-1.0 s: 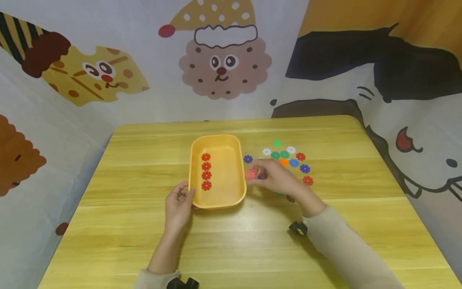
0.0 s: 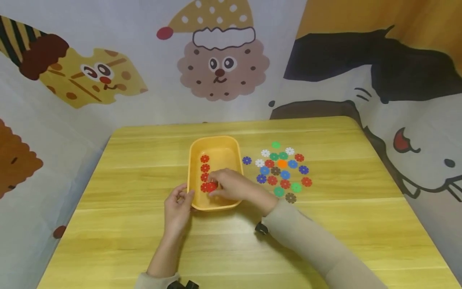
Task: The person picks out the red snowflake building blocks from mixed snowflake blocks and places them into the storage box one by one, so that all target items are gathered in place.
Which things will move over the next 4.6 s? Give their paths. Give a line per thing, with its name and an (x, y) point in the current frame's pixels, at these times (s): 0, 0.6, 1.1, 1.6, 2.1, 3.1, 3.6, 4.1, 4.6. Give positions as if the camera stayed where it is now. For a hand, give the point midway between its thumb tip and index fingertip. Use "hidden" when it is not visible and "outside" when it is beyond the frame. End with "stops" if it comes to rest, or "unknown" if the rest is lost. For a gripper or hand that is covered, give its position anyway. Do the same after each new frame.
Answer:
red snowflake block: (211, 187) (206, 199) stops
right hand: (209, 192) (204, 204) (202, 199) (211, 183) (231, 171) (270, 164) stops

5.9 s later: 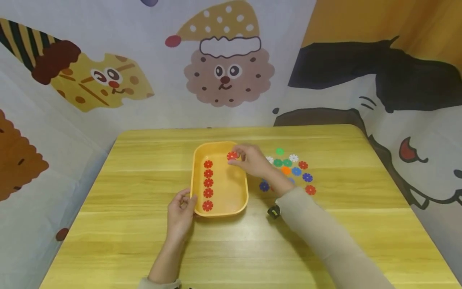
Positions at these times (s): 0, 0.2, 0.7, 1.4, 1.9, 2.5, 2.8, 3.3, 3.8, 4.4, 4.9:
red snowflake block: (232, 157) (227, 158) (221, 160) stops
right hand: (231, 158) (226, 158) (220, 160) (225, 155) (238, 155) (250, 163) (255, 167) (264, 173) (273, 187) stops

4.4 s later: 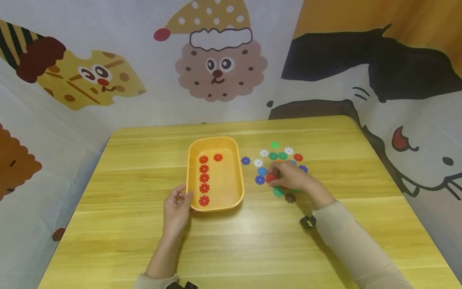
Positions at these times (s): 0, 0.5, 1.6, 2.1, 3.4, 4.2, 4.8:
red snowflake block: (271, 178) (270, 176) (231, 160) (217, 164) (218, 169) stops
right hand: (271, 182) (268, 182) (229, 162) (215, 165) (245, 163) (263, 169) (277, 178)

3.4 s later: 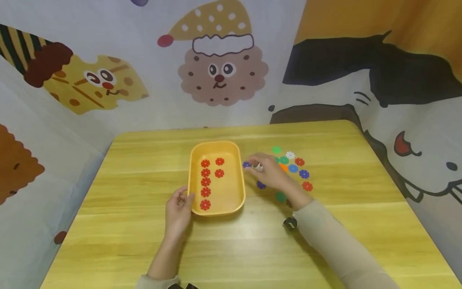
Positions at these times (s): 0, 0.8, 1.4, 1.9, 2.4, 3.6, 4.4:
red snowflake block: (285, 189) (285, 189) (285, 189) (285, 189) (283, 186) (277, 173) (252, 168)
right hand: (246, 167) (264, 173) (278, 182) (285, 190) (285, 189) (277, 177) (250, 171)

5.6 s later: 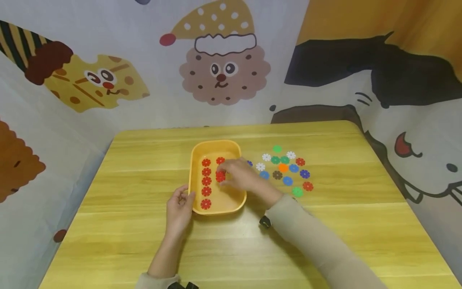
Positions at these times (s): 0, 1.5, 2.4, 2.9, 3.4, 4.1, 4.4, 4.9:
right hand: (219, 180) (218, 172) (256, 173) (269, 177) (282, 175) (300, 177) (305, 178) (310, 185)

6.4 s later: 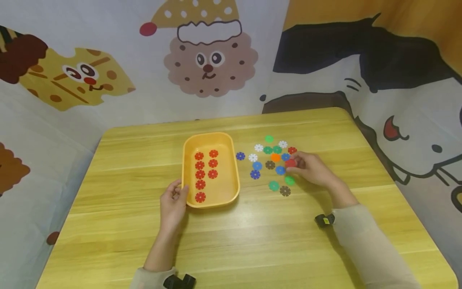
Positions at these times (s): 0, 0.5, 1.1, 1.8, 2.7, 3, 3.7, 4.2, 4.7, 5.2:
red snowflake block: (291, 164) (276, 161) (251, 162) (223, 167) (214, 181) stops
right hand: (289, 166) (274, 165) (250, 165) (222, 170) (212, 185) (210, 179) (233, 161) (254, 160) (268, 155) (282, 149)

